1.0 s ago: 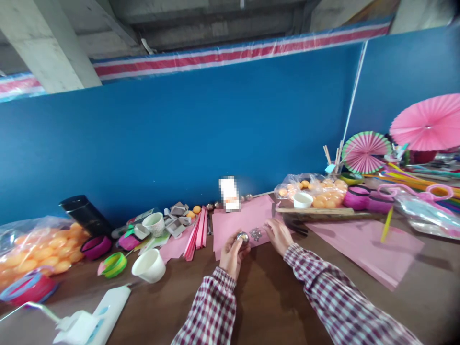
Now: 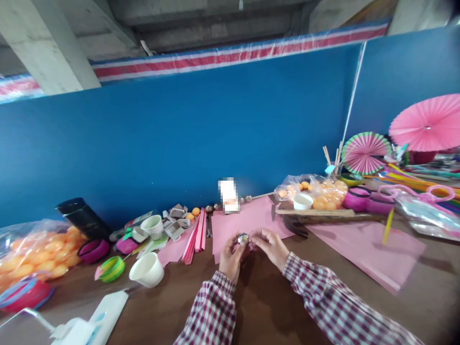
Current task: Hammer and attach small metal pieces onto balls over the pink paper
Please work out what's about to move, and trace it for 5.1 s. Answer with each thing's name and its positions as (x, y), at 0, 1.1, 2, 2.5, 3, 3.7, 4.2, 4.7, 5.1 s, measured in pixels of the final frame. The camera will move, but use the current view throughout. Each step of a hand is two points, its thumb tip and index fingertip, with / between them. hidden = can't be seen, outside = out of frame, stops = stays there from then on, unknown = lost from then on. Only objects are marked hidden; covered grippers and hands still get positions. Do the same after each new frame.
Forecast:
right hand: (253, 238)/(253, 238) (251, 242)/(252, 245) (251, 242)/(252, 246) (250, 243)/(252, 247) (250, 243)/(252, 247) (251, 243)/(249, 237) (251, 243)/(250, 238) (250, 249)/(247, 236) (249, 250)/(245, 236)

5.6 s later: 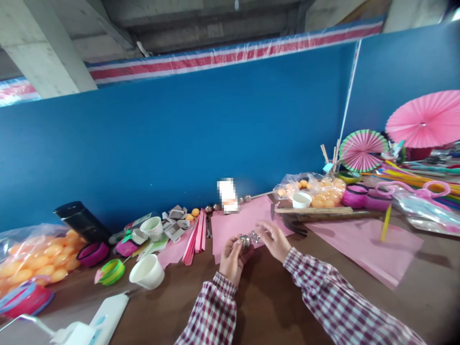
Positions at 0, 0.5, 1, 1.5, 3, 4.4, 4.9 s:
right hand: (259, 230)/(254, 223) (262, 235)/(259, 236) (265, 232)/(263, 233) (265, 228)/(264, 232) (250, 241)/(251, 243) stops

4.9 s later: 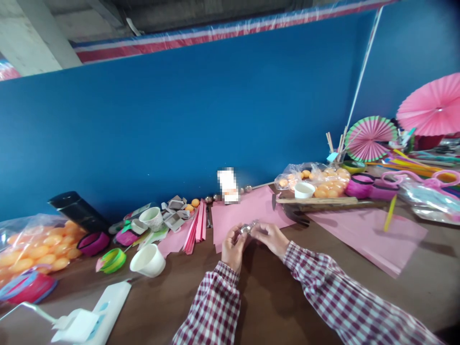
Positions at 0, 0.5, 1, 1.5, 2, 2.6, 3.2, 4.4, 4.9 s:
right hand: (251, 233)/(253, 236) (252, 233)/(253, 235) (252, 233)/(252, 235) (252, 233)/(253, 236) (252, 234)/(252, 236) (251, 233)/(251, 237) (252, 233)/(250, 227) (251, 237)/(248, 226) (250, 239)/(246, 225)

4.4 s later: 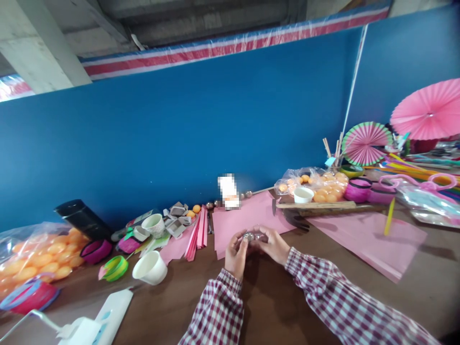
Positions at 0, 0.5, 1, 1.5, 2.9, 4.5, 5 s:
shiny metal-studded ball: (248, 238) (248, 238) (247, 243) (246, 242) (244, 246) stops
left hand: (245, 239)/(245, 231) (245, 237)/(245, 235) (242, 237)/(250, 240) (238, 237)/(250, 242) (237, 244)/(240, 237) unknown
right hand: (251, 243)/(248, 231) (251, 245)/(246, 231) (249, 249)/(243, 235) (249, 250)/(244, 233) (248, 257)/(239, 239) (248, 257)/(241, 238) (246, 257)/(242, 235)

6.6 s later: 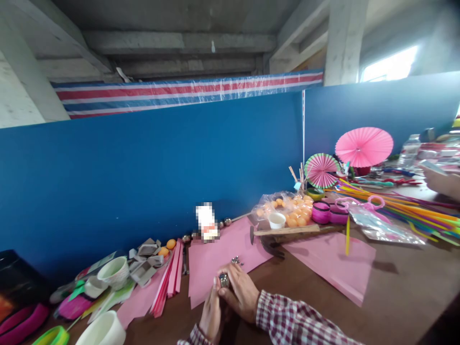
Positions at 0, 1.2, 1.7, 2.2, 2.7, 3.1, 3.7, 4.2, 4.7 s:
shiny metal-studded ball: (224, 280) hidden (171, 331) (156, 333) (196, 300) (214, 277) (219, 269) stops
left hand: (217, 286)/(220, 277) (227, 285)/(234, 275) (163, 319)/(174, 314) (154, 312)/(158, 313) (187, 278)/(192, 291) (209, 270)/(209, 269) (211, 268)/(214, 261) (215, 270)/(216, 263) (217, 271)/(217, 263)
right hand: (221, 292)/(219, 276) (233, 276)/(223, 287) (235, 267)/(227, 274) (234, 268)/(229, 278) (252, 244)/(247, 244) (246, 260)/(244, 262) (242, 260)/(241, 261) (234, 267)/(232, 269) (233, 265)/(233, 268)

